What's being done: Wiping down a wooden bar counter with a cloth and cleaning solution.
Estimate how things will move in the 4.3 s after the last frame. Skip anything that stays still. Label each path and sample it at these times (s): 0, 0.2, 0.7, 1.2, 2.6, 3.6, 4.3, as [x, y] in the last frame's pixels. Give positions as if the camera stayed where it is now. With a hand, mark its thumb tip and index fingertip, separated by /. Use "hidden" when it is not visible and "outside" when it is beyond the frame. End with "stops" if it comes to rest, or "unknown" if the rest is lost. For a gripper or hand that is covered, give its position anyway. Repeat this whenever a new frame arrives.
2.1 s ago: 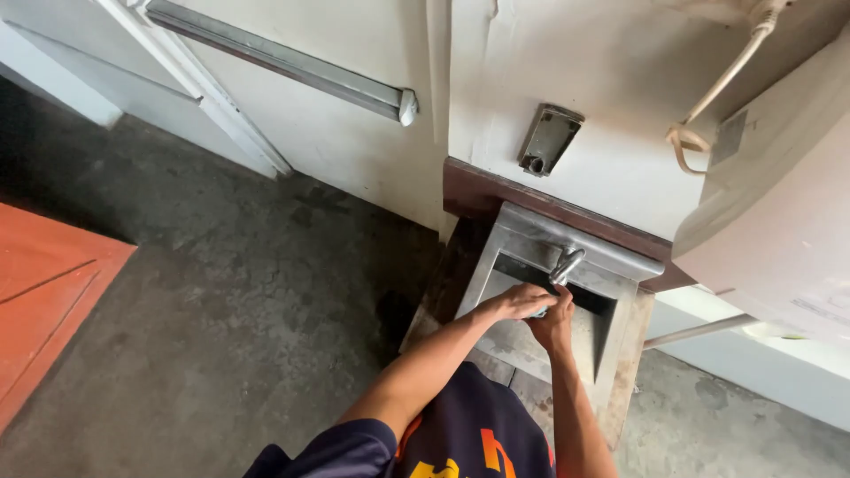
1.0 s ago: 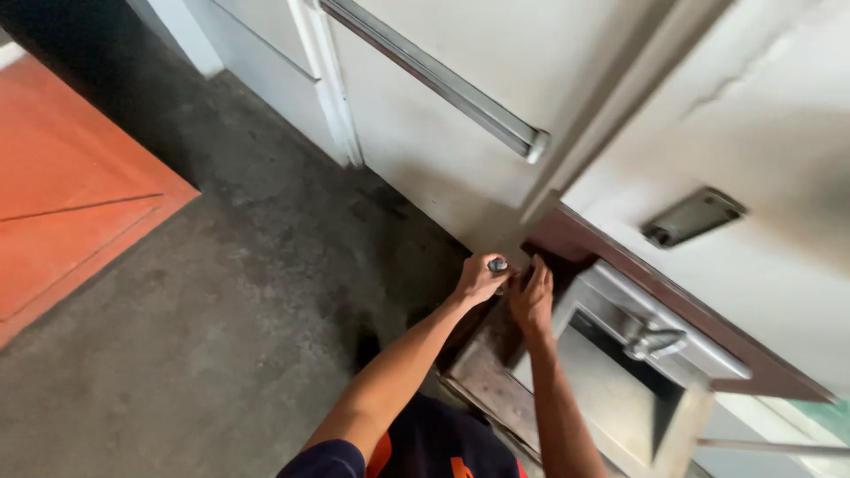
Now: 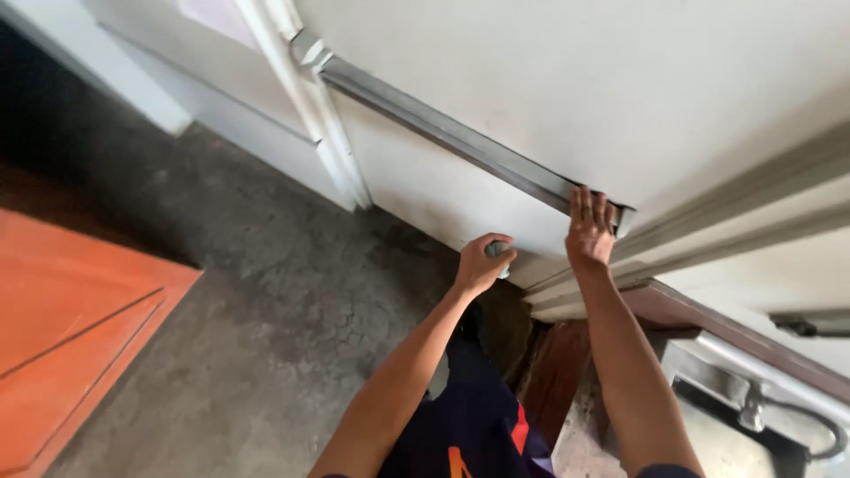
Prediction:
striped grey cloth: [499, 256] [485, 267] [489, 219] [484, 186] [308, 209] [470, 441] outside
left hand: [515, 252]/[510, 242] [501, 263]/[497, 254] [502, 209]/[497, 205] [494, 176]/[492, 173] [307, 191]/[316, 213] [460, 444]/[458, 453] outside
right hand: [585, 216]/[581, 184] [578, 214]/[577, 187] [606, 198]/[592, 200] [632, 192]/[622, 194] [327, 169]/[327, 178] [385, 410]/[381, 418] outside

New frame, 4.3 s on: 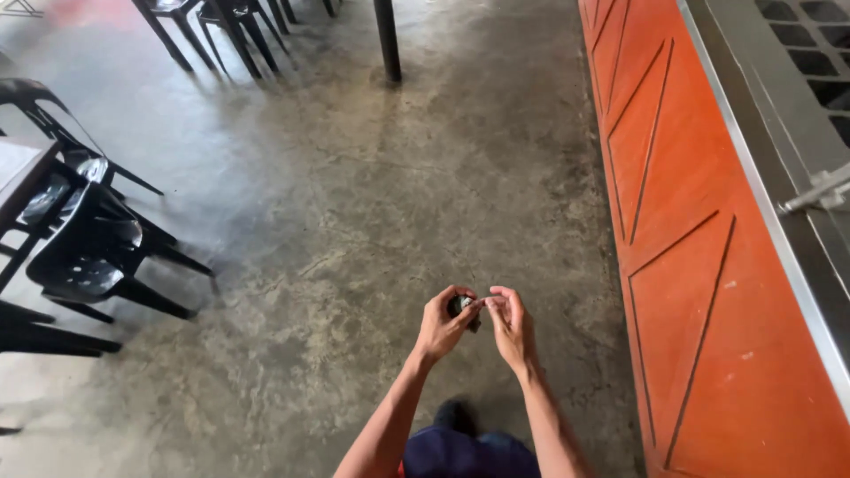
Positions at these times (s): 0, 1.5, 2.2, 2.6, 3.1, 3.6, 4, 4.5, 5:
striped grey cloth: [465, 309] [464, 239] [422, 274] [426, 290] [415, 270] [445, 202] [438, 153] [406, 51] outside
left hand: [478, 301]/[473, 300] [458, 237]/[460, 222] [399, 272]/[407, 265] [404, 288]/[413, 271] [402, 277]/[405, 248] [423, 197]/[423, 189] [432, 151]/[420, 144] [401, 49]/[389, 53] outside
right hand: [492, 301]/[494, 290] [477, 234]/[477, 234] [442, 264]/[437, 251] [438, 269]/[437, 265] [444, 253]/[447, 242] [466, 186]/[465, 183] [456, 134]/[454, 134] [428, 41]/[426, 43] outside

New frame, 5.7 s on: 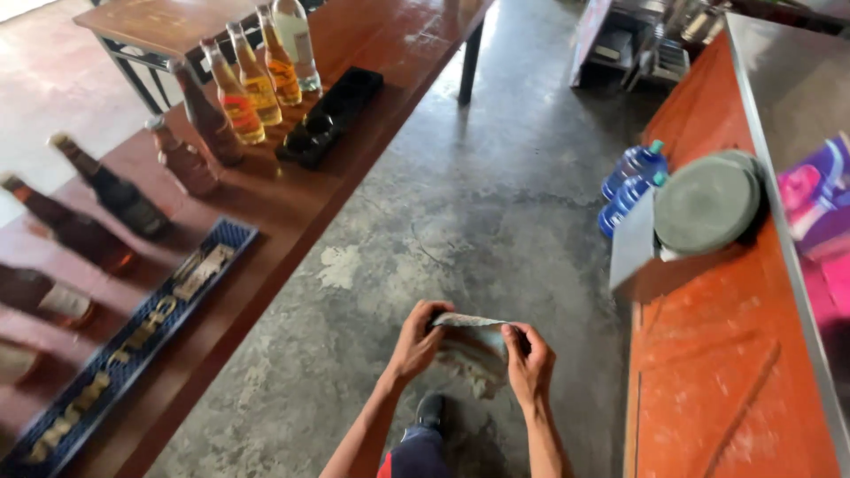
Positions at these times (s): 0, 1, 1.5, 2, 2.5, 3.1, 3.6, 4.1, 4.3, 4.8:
striped grey cloth: [473, 348] [515, 125] [497, 63] [490, 7] outside [430, 7] [387, 0] outside outside [421, 5]
left hand: [441, 327]/[450, 310] [490, 125]/[491, 120] [472, 57]/[472, 53] outside outside [433, 7]/outside [389, 3]/outside outside outside [429, 4]/[411, 1]
right hand: [508, 327]/[510, 328] [537, 109]/[544, 114] [515, 49]/[516, 44] outside outside [430, 5]/outside outside outside outside [427, 5]/outside

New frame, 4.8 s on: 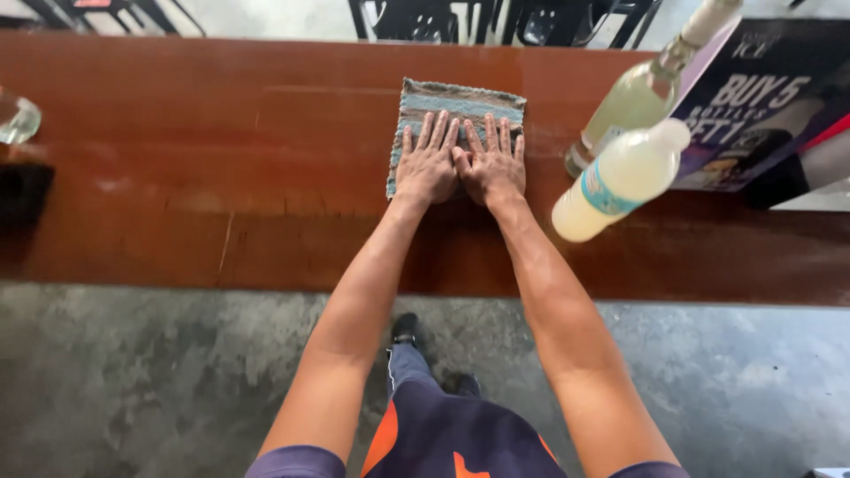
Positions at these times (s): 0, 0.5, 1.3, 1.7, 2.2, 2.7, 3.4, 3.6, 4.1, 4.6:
striped grey cloth: [457, 139] [459, 193] [469, 228] [471, 174] [452, 100] [460, 75] [434, 164] [454, 195] [478, 236] [475, 242]
left hand: [461, 153]/[453, 118] [465, 212]/[458, 175] [475, 253]/[471, 208] [472, 179]/[471, 140] [451, 109]/[453, 67] [456, 76]/[459, 40] [437, 175]/[431, 141] [458, 207]/[454, 170] [480, 255]/[472, 213] [474, 268]/[470, 226]
right hand: [455, 151]/[468, 119] [459, 209]/[483, 173] [471, 243]/[490, 200] [472, 170]/[491, 135] [455, 93]/[470, 65] [464, 58]/[483, 36] [436, 172]/[458, 137] [456, 203]/[475, 167] [477, 249]/[499, 211] [474, 259]/[489, 217]

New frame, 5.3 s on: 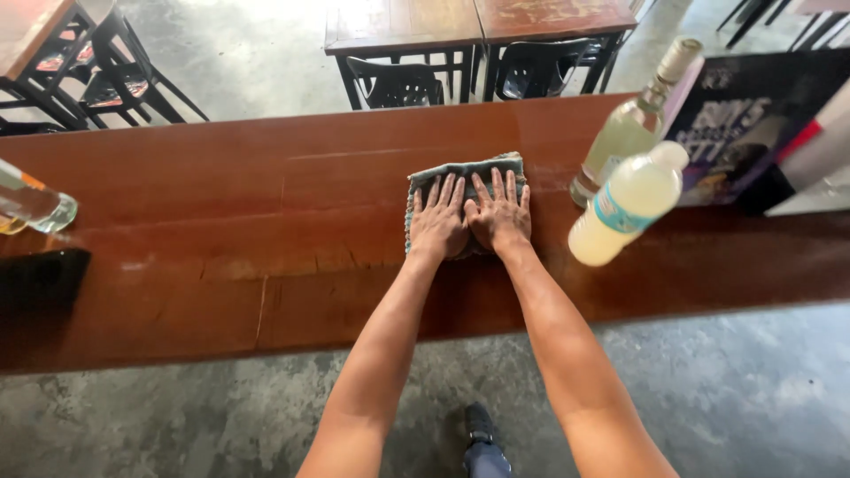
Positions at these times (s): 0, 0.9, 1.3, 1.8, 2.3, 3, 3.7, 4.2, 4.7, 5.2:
striped grey cloth: [466, 204] [459, 145] [470, 200] [482, 277] [483, 297] [476, 266] [463, 220] [456, 175] [460, 222] [472, 289]
left hand: [469, 209]/[458, 177] [456, 153]/[445, 130] [469, 211]/[456, 182] [480, 280]/[467, 245] [483, 302]/[471, 266] [478, 274]/[469, 240] [466, 222]/[457, 189] [452, 188]/[449, 159] [457, 235]/[450, 203] [474, 303]/[466, 263]
right hand: [469, 202]/[476, 172] [457, 148]/[462, 122] [467, 204]/[473, 172] [477, 273]/[485, 237] [482, 299]/[489, 261] [476, 261]/[486, 226] [465, 214]/[477, 183] [452, 176]/[468, 147] [456, 229]/[471, 191] [470, 292]/[483, 253]

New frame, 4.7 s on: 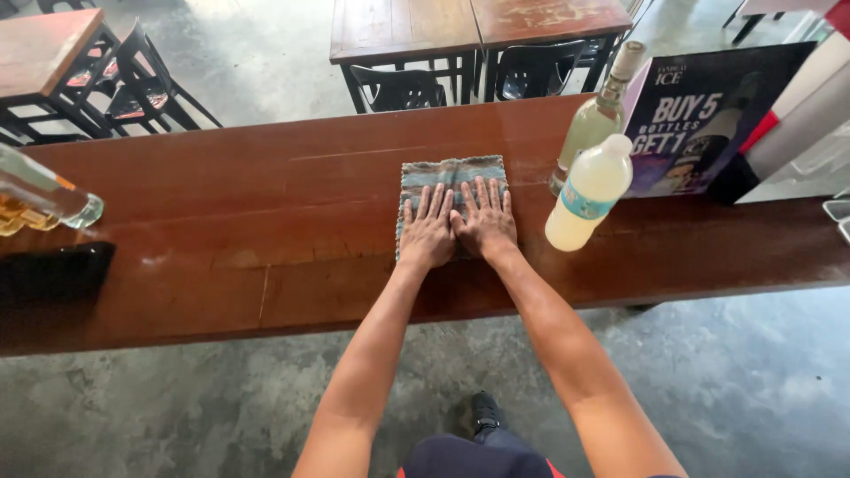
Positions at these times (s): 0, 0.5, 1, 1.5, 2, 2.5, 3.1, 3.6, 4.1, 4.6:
striped grey cloth: [453, 204] [462, 262] [496, 268] [588, 279] [676, 261] [708, 258] [718, 264] stops
plastic bottle with teal label: [588, 194] [588, 194] [588, 194] [588, 194] [588, 194] [602, 193] [639, 196] [724, 207] [811, 216] [847, 213]
left hand: [453, 219]/[446, 191] [468, 279]/[460, 243] [501, 295]/[493, 255] [570, 294]/[578, 273] [636, 270]/[635, 236] [629, 234]/[559, 196] [638, 236]/[600, 184] [704, 243]/[695, 199] [736, 244]/[746, 204] [640, 205]/[628, 188]
right hand: [452, 214]/[466, 180] [465, 271]/[476, 235] [502, 288]/[505, 252] [585, 300]/[585, 270] [678, 253]/[669, 230] [627, 250]/[636, 214] [604, 232]/[660, 190] [679, 229]/[747, 203] [766, 220]/outside [786, 235]/outside

